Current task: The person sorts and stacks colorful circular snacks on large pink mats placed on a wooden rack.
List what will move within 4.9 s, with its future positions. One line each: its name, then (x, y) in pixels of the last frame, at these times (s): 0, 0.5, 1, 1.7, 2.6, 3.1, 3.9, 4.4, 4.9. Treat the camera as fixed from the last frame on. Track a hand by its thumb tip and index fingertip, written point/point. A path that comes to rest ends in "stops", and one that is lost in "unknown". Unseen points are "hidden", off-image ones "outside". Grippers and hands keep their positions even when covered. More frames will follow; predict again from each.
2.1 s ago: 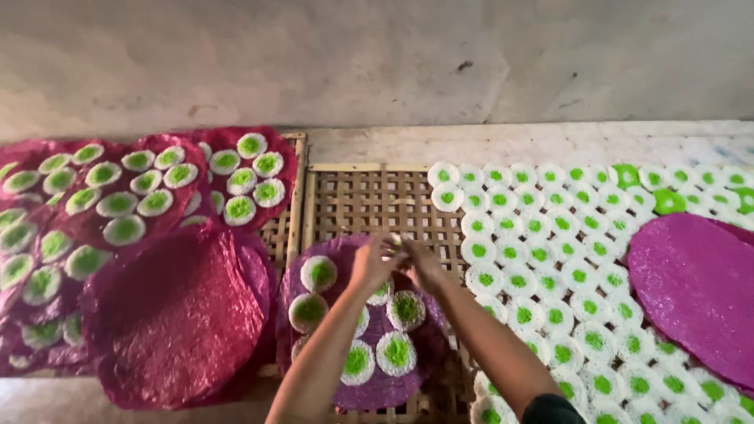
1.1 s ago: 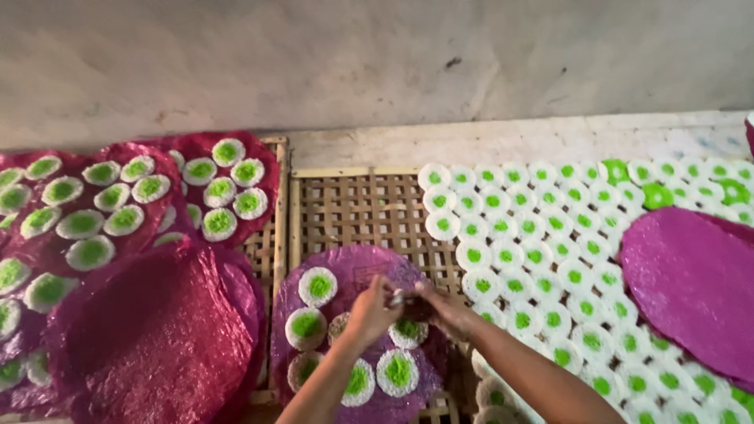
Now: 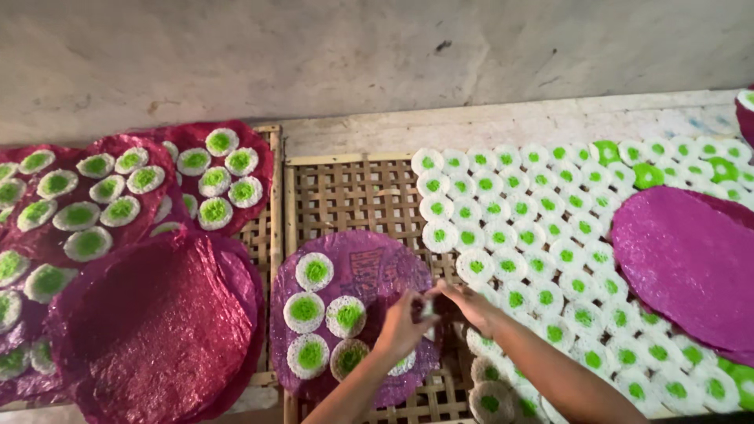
round purple patterned mat: (353, 318) (353, 318) (353, 318) (353, 318) (362, 315) (358, 307) (346, 304) (304, 286) (319, 296)
white snack with green center: (426, 309) (441, 268) (447, 258) stops
white snack with green center: (401, 359) (396, 350) (411, 351) (445, 294) (449, 289) stops
white snack with green center: (346, 316) (346, 316) (346, 316) (351, 312) (448, 337) (440, 323) (441, 320) (441, 320) (441, 327)
white snack with green center: (315, 271) (315, 271) (315, 271) (315, 271) (315, 271) (315, 271) (321, 270) (430, 376) (433, 391)
left hand: (434, 319)/(423, 306) (387, 353)/(389, 323) (417, 367)/(405, 349) (352, 314)/(340, 298) (303, 337)/(289, 313) (289, 286)/(281, 265) (271, 285)/(274, 282) (301, 294)/(292, 268) (424, 383)/(425, 364)
right hand: (443, 285)/(432, 293) (443, 264)/(440, 245) (440, 330)/(435, 335) (450, 292)/(447, 269) (457, 336)/(458, 325) (445, 313)/(451, 294) (336, 273)/(334, 271) (439, 366)/(443, 356) (451, 331)/(461, 323)

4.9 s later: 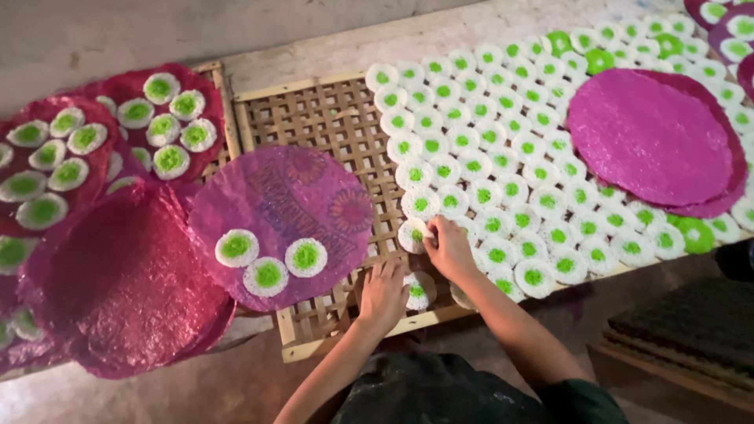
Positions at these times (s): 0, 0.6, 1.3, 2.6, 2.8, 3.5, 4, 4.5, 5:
round purple patterned mat: (280, 227) (280, 227) (280, 227) (280, 227) (280, 227) (280, 227) (293, 228) (265, 204) (274, 212)
white snack with green center: (416, 291) (431, 272) (436, 261) stops
white snack with green center: (306, 257) (306, 257) (314, 253) (328, 276) (381, 273) (424, 288) (433, 303) stops
white snack with green center: (237, 247) (237, 247) (237, 247) (237, 247) (237, 247) (237, 247) (245, 251) (319, 166) (354, 86)
white snack with green center: (266, 276) (266, 276) (266, 276) (266, 276) (266, 276) (264, 280) (269, 260) stops
left hand: (408, 288)/(406, 271) (425, 266)/(418, 252) (328, 251)/(314, 232) (329, 291)/(324, 280) (397, 287)/(380, 272) (266, 280)/(251, 274) (229, 261)/(219, 258) (198, 237)/(199, 230) (235, 269)/(219, 263)
right hand: (426, 238)/(433, 228) (439, 266)/(432, 253) (445, 259)/(443, 238) (361, 274)/(347, 255) (404, 256)/(388, 267) (429, 286)/(427, 259) (262, 263)/(258, 245) (328, 162)/(330, 164) (362, 76)/(364, 71)

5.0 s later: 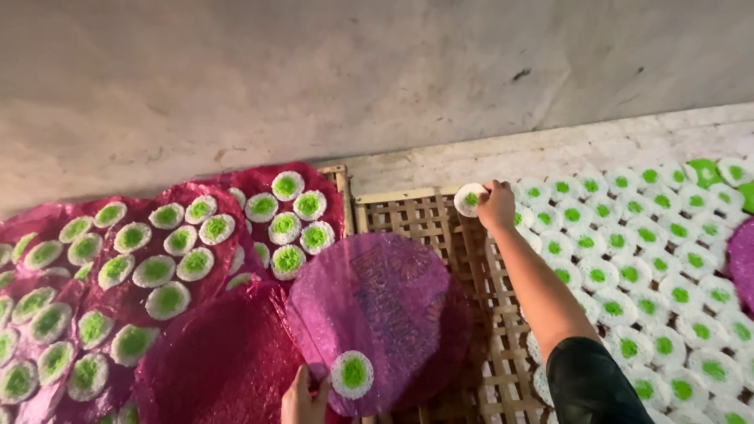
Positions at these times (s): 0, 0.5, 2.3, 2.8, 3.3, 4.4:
round purple patterned mat: (377, 323) (381, 313) (260, 341) (260, 341) (260, 341) hidden
stack of round magenta mats: (743, 265) (743, 265) (743, 265) outside outside (324, 347)
left hand: (325, 379)/(310, 366) (347, 353)/(346, 334) unknown
right hand: (482, 192)/(485, 187) (406, 304)/(401, 306) (663, 334)/(682, 325) outside outside (383, 362)/(380, 327)

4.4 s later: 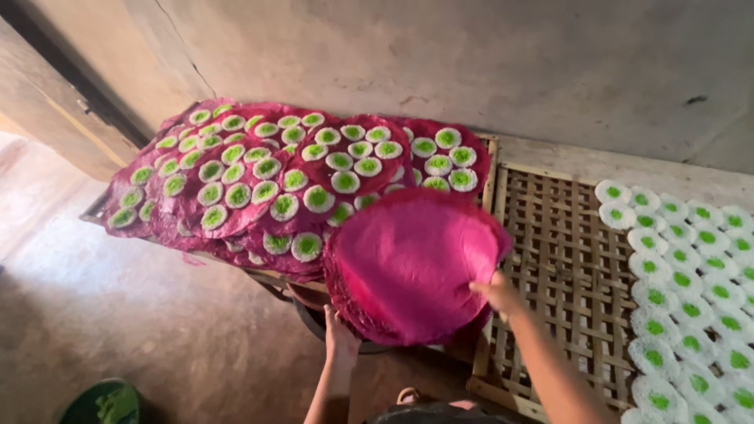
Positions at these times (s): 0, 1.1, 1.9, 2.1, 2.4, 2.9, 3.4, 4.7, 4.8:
stack of round magenta mats: (415, 266) (394, 267) stops
round crimson mat: (356, 163) (356, 163) (343, 117) (294, 119) (226, 173) (238, 189) (228, 187) (287, 137) (290, 138)
white snack with green center: (378, 134) (378, 134) (294, 141) (274, 143) (244, 145) (257, 160) (245, 158) (305, 106) (312, 111)
white snack with green center: (352, 132) (352, 132) (272, 139) (253, 140) (225, 143) (237, 157) (229, 157) (309, 106) (316, 110)
white snack with green center: (328, 137) (328, 137) (244, 144) (224, 146) (195, 149) (208, 164) (200, 164) (287, 107) (292, 104)
white snack with green center: (360, 148) (360, 148) (272, 158) (251, 160) (221, 164) (234, 180) (225, 178) (287, 128) (290, 131)
white snack with green center: (388, 150) (388, 150) (300, 161) (279, 163) (249, 167) (261, 183) (252, 182) (298, 135) (301, 142)
white snack with green center: (368, 166) (368, 166) (280, 184) (260, 188) (231, 194) (241, 209) (232, 207) (281, 156) (279, 161)
left hand: (328, 304)/(347, 295) (277, 226)/(266, 210) (237, 208)/(238, 201) (206, 191)/(218, 189) (191, 180)/(205, 183) (195, 196)/(199, 190) (189, 187)/(196, 185) (257, 98)/(269, 103) (261, 101)/(274, 106)
right hand: (469, 280)/(473, 259) (329, 187)/(329, 177) (339, 107)/(341, 103) (277, 109)/(276, 111) (202, 164)/(201, 156) (262, 159)/(268, 144) (250, 148)/(251, 149) (301, 105)/(325, 106) (303, 117)/(328, 119)

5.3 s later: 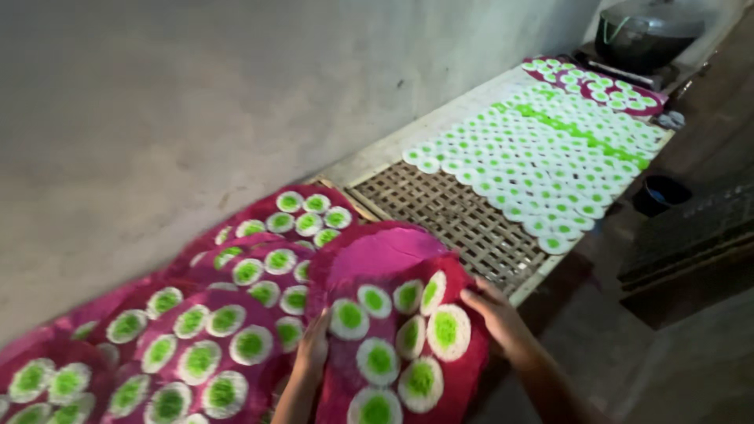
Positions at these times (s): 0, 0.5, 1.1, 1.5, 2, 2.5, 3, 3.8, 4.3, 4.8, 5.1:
round crimson mat: (401, 347) (418, 273) (429, 271) stops
white snack with green center: (434, 292) (457, 245) (459, 235) (460, 232) (472, 213) (467, 170) (481, 151) stops
white snack with green center: (409, 296) (425, 233) (425, 233) (425, 233) (425, 233) (438, 231) (462, 197) (493, 169) (517, 138) stops
white snack with green center: (375, 300) (399, 236) (399, 236) (399, 236) (399, 236) (399, 236) (399, 236) (399, 236) (412, 230) (492, 212) (500, 195)
white snack with green center: (411, 337) (437, 265) stops
white snack with green center: (448, 331) (471, 276) stops
white snack with green center: (421, 383) (445, 293) stops
left hand: (319, 315)/(331, 312) (360, 248)/(343, 248) (448, 267)/(443, 255) (457, 233)/(450, 225) (448, 217)/(438, 208) (430, 231)/(420, 228) (462, 211)/(449, 209) (463, 196)/(453, 190) (414, 231)/(402, 228) (484, 208)/(474, 203) (488, 198)/(481, 196)
right hand: (464, 293)/(458, 280) (499, 261)/(497, 252) (460, 248)/(459, 243) (458, 245)/(461, 239) (465, 210)/(459, 213) (454, 181)/(450, 174) (455, 192)/(451, 198) (476, 187)/(472, 179) (470, 196)/(468, 186) (488, 212)/(482, 214) (497, 194)/(491, 189)

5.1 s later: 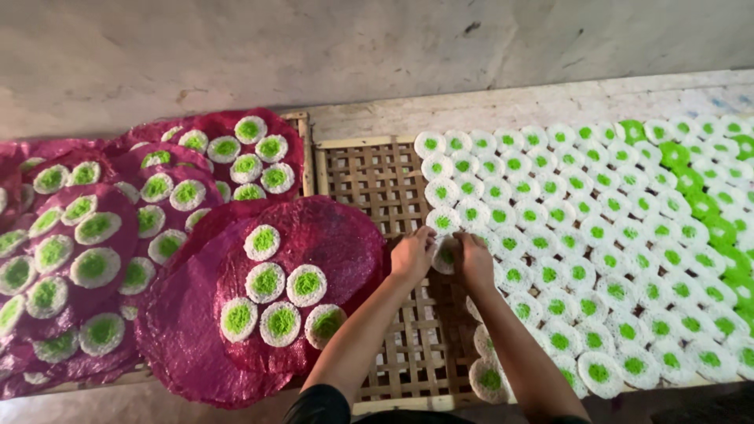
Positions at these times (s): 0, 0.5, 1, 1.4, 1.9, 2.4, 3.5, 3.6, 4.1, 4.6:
white snack with green center: (306, 285) (299, 276) (403, 291) (437, 277) stops
white snack with green center: (326, 326) (326, 326) (326, 326) (326, 326) (318, 317) (417, 338) (442, 314) stops
white snack with green center: (279, 324) (279, 324) (279, 324) (279, 324) (279, 324) (279, 324) (268, 320) (269, 323) (411, 359) (441, 357)
left hand: (434, 243)/(431, 235) (289, 282)/(282, 265) (398, 283)/(395, 262) (426, 274)/(426, 258) (313, 315)/(301, 297) (411, 326)/(405, 311) (261, 331)/(251, 312) (262, 330)/(254, 318) (411, 374)/(405, 350) (428, 357)/(429, 337)
right hand: (454, 246)/(455, 234) (418, 262)/(422, 245) (414, 284)/(406, 282) (448, 272)/(446, 258) (418, 296)/(419, 278) (422, 330)/(411, 323) (513, 300)/(516, 286) (509, 302)/(510, 290) (424, 358)/(411, 352) (458, 362)/(452, 332)

